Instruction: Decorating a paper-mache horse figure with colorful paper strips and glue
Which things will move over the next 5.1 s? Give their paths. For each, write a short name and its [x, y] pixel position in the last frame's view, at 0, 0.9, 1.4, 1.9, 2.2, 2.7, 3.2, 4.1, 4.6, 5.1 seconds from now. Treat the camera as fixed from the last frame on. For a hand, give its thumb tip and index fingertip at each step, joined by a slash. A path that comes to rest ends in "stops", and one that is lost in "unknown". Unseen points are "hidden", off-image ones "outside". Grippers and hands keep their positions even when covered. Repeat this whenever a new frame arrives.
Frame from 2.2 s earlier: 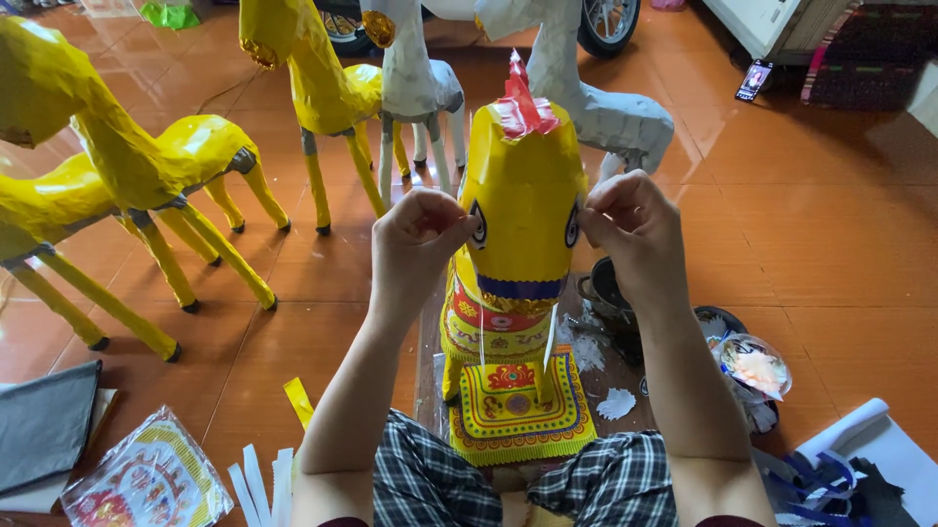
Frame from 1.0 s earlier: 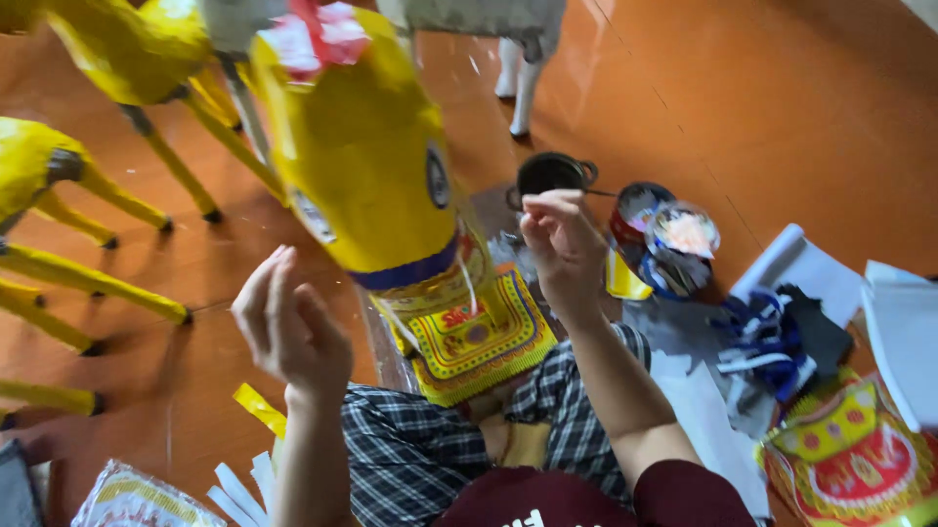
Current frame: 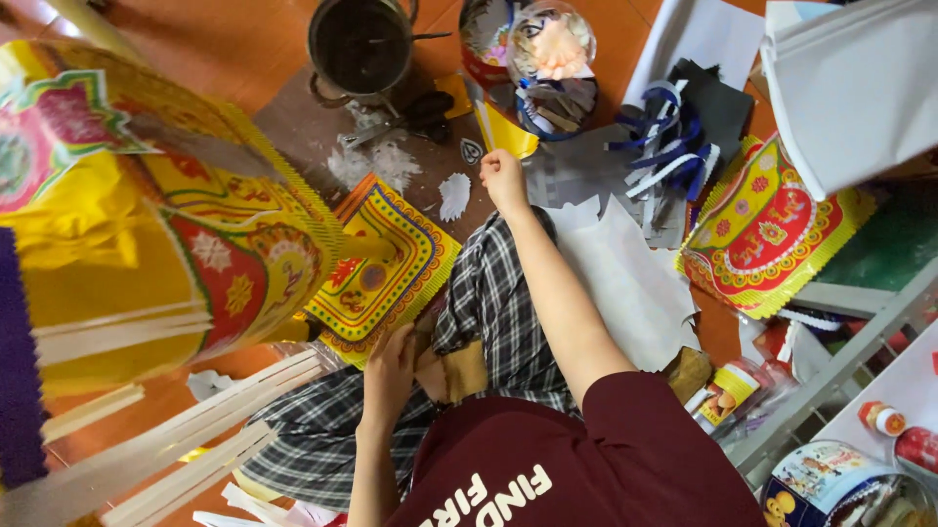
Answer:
stack of peach paper cutouts: [558, 47] [558, 47] [558, 47] [552, 49] [555, 53] [552, 34] [541, 31] [553, 30] [544, 23] [533, 38]
left hand: [410, 339]/[411, 325] [537, 312]/[546, 279] [503, 282]/[517, 250] [502, 284]/[516, 253] [502, 283]/[516, 251] [500, 290]/[512, 256] [501, 288]/[512, 255] [502, 286]/[516, 254] [501, 287]/[515, 254] [472, 262]/[470, 239]
right hand: [484, 163]/[481, 162] [575, 105]/[570, 106] [581, 67]/[586, 70] [572, 71]/[579, 65] [579, 79]/[583, 73] [567, 78]/[562, 60] [558, 84]/[563, 87] [550, 79]/[555, 82] [551, 74]/[555, 78] [527, 201]/[521, 205]

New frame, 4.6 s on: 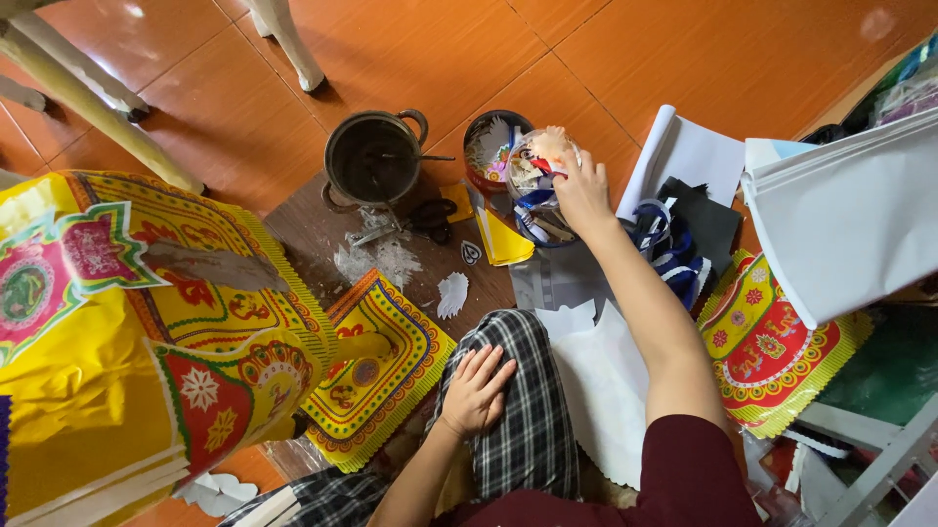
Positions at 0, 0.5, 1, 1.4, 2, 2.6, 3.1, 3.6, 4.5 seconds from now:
white feathered paper cutout: hidden [511, 311] [379, 428] [387, 458] [394, 461] [393, 455] [403, 457] [402, 454] [375, 429]
folded white paper cutout: hidden hidden hidden hidden hidden hidden hidden [379, 439] [475, 229]
left hand: [502, 394]/[517, 361] [473, 364]/[471, 340] [374, 438]/[376, 442] [374, 452]/[392, 436] [377, 446]/[396, 433] [380, 441]/[395, 434] [385, 438]/[401, 444] [385, 438]/[386, 439] [364, 434]/[367, 424]
right hand: [556, 177]/[560, 180] [530, 307]/[524, 310] [367, 452]/[378, 439] [378, 455]/[373, 455] [388, 451]/[354, 425] [376, 441]/[404, 434] [386, 449]/[376, 449] [391, 443]/[389, 444] [482, 251]/[491, 227]

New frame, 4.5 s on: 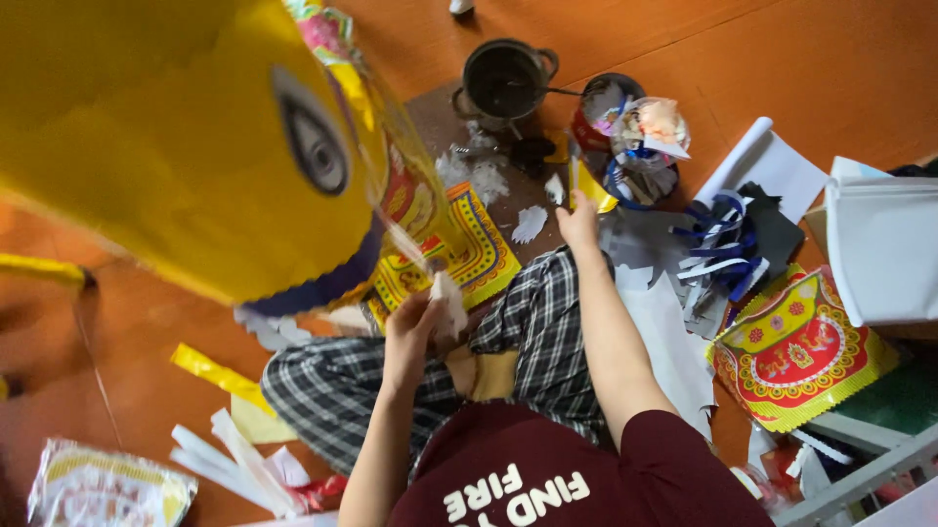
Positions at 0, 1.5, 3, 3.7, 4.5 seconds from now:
white feathered paper cutout: [448, 305] [173, 273] [150, 315] stops
folded white paper cutout: [555, 189] [552, 208] stops
left hand: [441, 304]/[441, 300] [320, 263]/outside [179, 310]/outside [215, 309]/outside [356, 351]/[358, 354]
right hand: [556, 209]/[571, 190] outside/[12, 202] [276, 231]/outside [125, 114]/outside [619, 235]/[618, 244]

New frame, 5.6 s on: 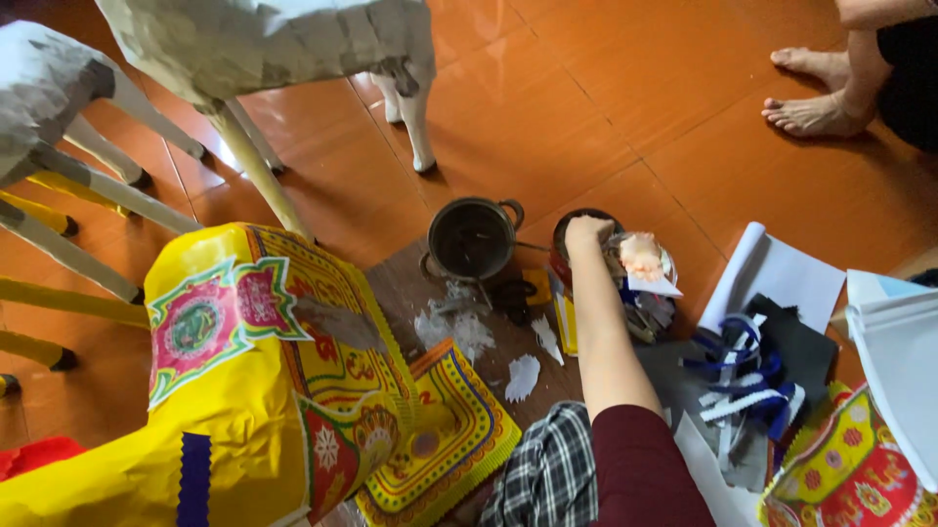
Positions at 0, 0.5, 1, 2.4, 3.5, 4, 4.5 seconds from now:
decorated yellow paper horse: [256, 388] [256, 388] [256, 388] outside outside outside outside
right hand: [585, 227]/[585, 235] [568, 221]/[567, 210] [577, 275]/[575, 265] unknown

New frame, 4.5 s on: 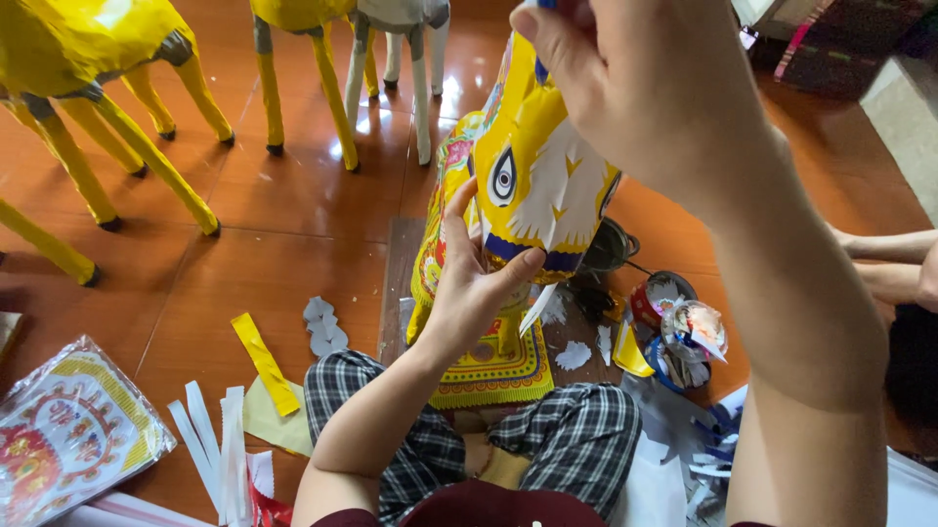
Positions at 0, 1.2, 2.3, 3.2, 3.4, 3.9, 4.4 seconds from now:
blue pen: [544, 44] [627, 311] [566, 342] stops
yellow paper triangle: hidden hidden hidden [519, 372] [501, 380] [486, 364] [481, 382]
yellow paper triangle: hidden hidden [639, 347] [599, 352] stops
white-backed yellow paper triangle: hidden hidden hidden hidden [523, 425] [485, 429] [604, 354]
decorated yellow paper horse: [513, 212] [520, 158] stops
left hand: [537, 262]/[482, 179] [464, 281]/[435, 243] [465, 398]/[468, 393] [515, 362]/[514, 360] [492, 363]/[492, 368] [467, 351]/[477, 341] [472, 355]/[473, 352]
right hand: [524, 13]/[554, 8] [620, 328]/[614, 310] [648, 365]/[658, 345] [519, 389]/[525, 382] [537, 365]/[532, 352] [494, 434]/[485, 415] [621, 357]/[618, 342]

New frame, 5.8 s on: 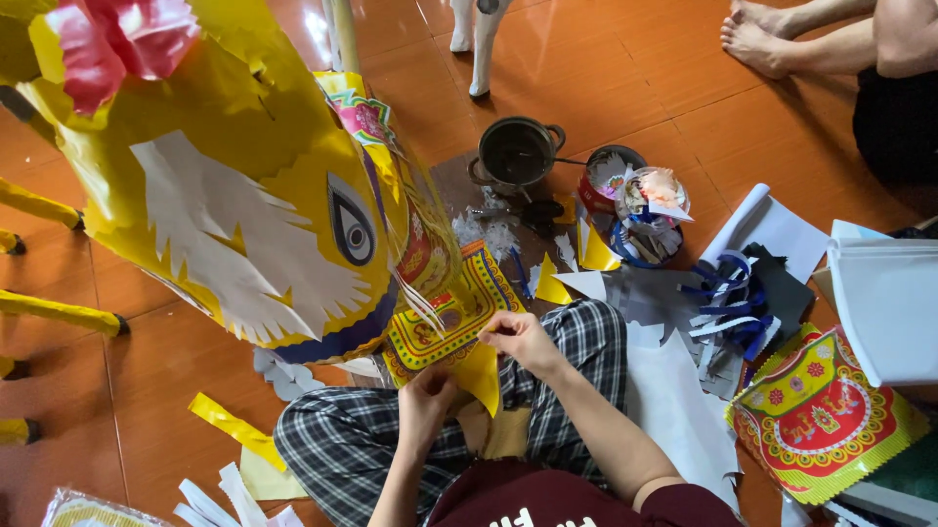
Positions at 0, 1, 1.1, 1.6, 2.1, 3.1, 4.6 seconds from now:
yellow paper triangle: [478, 375] [445, 391] [447, 394] [446, 406] [456, 421] [460, 385] [467, 373]
left hand: [449, 384]/[451, 379] [441, 393]/[439, 364] [438, 396]/[441, 379] [431, 410]/[443, 401] [459, 406]/[474, 408] [464, 380]/[475, 384] [469, 379]/[478, 394]
right hand: [480, 338]/[484, 341] [475, 367]/[475, 365] [475, 371]/[474, 365] [481, 372]/[473, 374] [483, 391]/[465, 396] [463, 348]/[454, 350] [483, 325]/[474, 328]

